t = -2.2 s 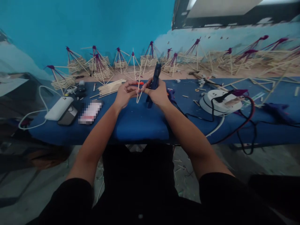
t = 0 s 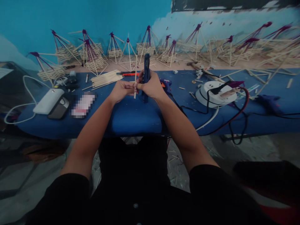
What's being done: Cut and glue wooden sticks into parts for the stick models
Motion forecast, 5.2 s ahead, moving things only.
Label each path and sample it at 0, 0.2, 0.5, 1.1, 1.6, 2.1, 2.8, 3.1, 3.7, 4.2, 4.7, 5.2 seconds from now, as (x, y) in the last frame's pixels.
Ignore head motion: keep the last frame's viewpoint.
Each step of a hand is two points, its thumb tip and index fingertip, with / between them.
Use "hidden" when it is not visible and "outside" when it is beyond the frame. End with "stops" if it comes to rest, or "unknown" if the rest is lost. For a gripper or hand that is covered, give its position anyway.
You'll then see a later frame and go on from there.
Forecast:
dark blue cutting pliers: (146, 71) (149, 74) (156, 80) (161, 78) (171, 90) (172, 100) (161, 96) (161, 98) (160, 96) (160, 97) (159, 96) (159, 94)
wooden stick: (135, 80) (135, 80) (135, 81) (136, 80) (142, 81) (151, 88) (152, 90) stops
left hand: (137, 91)/(137, 89) (137, 91)/(137, 88) (138, 91)/(137, 86) (139, 92)/(137, 88) (144, 93)/(143, 89) (149, 102)/(149, 98) (149, 102)/(149, 100) stops
right hand: (129, 86)/(138, 76) (136, 85)/(141, 80) (142, 89)/(145, 86) (144, 92)/(151, 90) (168, 106)/(168, 100) (175, 113)/(178, 101) (168, 108)/(169, 95) (168, 108)/(167, 95) (168, 107)/(167, 94) (169, 107)/(166, 92) (170, 104)/(162, 88) (165, 100)/(161, 88)

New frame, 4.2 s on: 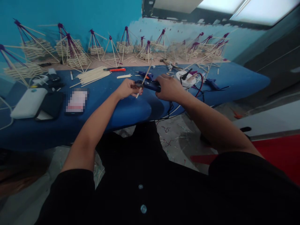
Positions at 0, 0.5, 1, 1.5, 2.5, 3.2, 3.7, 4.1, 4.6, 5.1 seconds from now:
dark blue cutting pliers: (149, 86) (148, 85) (148, 85) (149, 85) (199, 95) (156, 79) (193, 91) (163, 74) (152, 71) (149, 75)
wooden stick: (143, 81) (144, 82) (143, 81) (143, 82) (156, 91) (138, 91) stops
left hand: (142, 92)/(141, 90) (142, 94)/(140, 91) (143, 93)/(140, 90) (143, 93)/(141, 89) (158, 94)/(154, 90) (143, 93)/(136, 90) (143, 93)/(137, 90) (142, 94)/(138, 91) (142, 94)/(141, 92) (142, 93)/(138, 91)
right hand: (157, 93)/(153, 82) (158, 91)/(149, 79) (153, 88)/(148, 80) (153, 90)/(152, 83) (179, 97)/(183, 102) (151, 92)/(157, 87) (199, 79)/(194, 81) (145, 89)/(152, 84) (139, 87)/(144, 83) (144, 88)/(144, 81)

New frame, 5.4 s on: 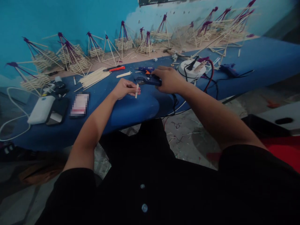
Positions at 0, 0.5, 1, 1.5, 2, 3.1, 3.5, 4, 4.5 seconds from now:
dark blue cutting pliers: (150, 80) (147, 84) (146, 83) (147, 83) (150, 78) (148, 84) (147, 85) (147, 81) (150, 82)
right hand: (157, 88)/(149, 77) (155, 88)/(147, 79) (154, 88)/(152, 82) (153, 87)/(154, 80) (151, 84)/(155, 85) (154, 89)/(152, 84) (154, 89)/(152, 85) (154, 86)/(155, 83) (153, 89)/(155, 88)

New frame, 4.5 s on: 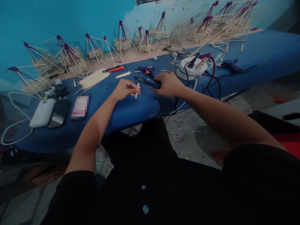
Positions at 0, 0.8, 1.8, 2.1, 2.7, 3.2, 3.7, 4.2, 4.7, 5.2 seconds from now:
dark blue cutting pliers: (150, 82) (138, 74) (134, 86) stops
orange utility knife: (115, 69) (115, 69) (108, 71) (109, 70) (122, 45) (118, 57) (121, 54) (127, 48) (122, 59) (123, 58)
wooden stick: (137, 91) (115, 81) (99, 74) (102, 74) (109, 51) (108, 60) stops
left hand: (142, 91)/(137, 90) (115, 83)/(116, 81) (99, 69)/(105, 70) (104, 67)/(110, 71) (104, 43)/(109, 50) (106, 49)/(112, 67) (112, 53)/(115, 60) (110, 55)/(111, 56) (115, 58)/(113, 58) (114, 59)/(114, 57)
right hand: (153, 89)/(155, 88) (139, 84)/(140, 78) (113, 72)/(110, 67) (115, 73)/(111, 67) (122, 62)/(115, 53) (118, 69)/(116, 69) (120, 55)/(121, 65) (126, 43)/(123, 56) (122, 69)/(121, 65) (122, 66)/(121, 63)

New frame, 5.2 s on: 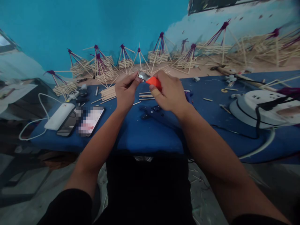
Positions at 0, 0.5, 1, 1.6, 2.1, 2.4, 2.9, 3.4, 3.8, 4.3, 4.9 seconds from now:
orange utility knife: (152, 81) (152, 80) (156, 78) (154, 83) (155, 82) (179, 57) (161, 83) (159, 88) (159, 87) (158, 84) (159, 86)
wooden stick: (136, 76) (137, 77) (142, 77) (142, 79) (141, 78) (142, 77) (146, 79) (146, 83) (146, 83) (146, 82) (148, 82)
left hand: (141, 75)/(141, 74) (144, 76)/(142, 74) (143, 73)/(143, 81) (144, 75)/(143, 80) (144, 73)/(142, 79) (142, 71)/(142, 77) (146, 78)/(146, 85) (146, 84)/(147, 92) (146, 84)/(148, 92) (147, 83)/(147, 91) (148, 86)/(149, 86)
right hand: (149, 87)/(149, 81) (147, 85)/(150, 81) (150, 82)/(152, 83) (147, 86)/(151, 86) (142, 84)/(154, 86) (167, 58)/(172, 72) (149, 84)/(160, 88) (145, 90)/(156, 93) (146, 88)/(156, 93) (146, 83)/(159, 90) (147, 87)/(156, 92)

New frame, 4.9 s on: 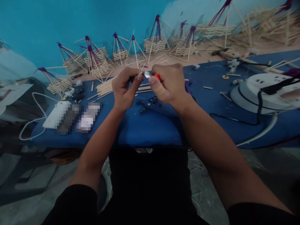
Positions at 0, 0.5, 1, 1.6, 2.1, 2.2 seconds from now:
orange utility knife: (154, 76) (153, 77) (156, 78) (154, 74) (157, 67) (159, 65)
left hand: (141, 76)/(143, 77) (141, 77)/(141, 79) (141, 71)/(143, 82) (144, 75)/(146, 74) (144, 71)/(140, 83) (142, 71)/(144, 78)
right hand: (141, 78)/(151, 83) (141, 74)/(154, 83) (145, 81)/(155, 82) (143, 78)/(150, 75) (149, 71)/(155, 70) (150, 68)/(154, 71)

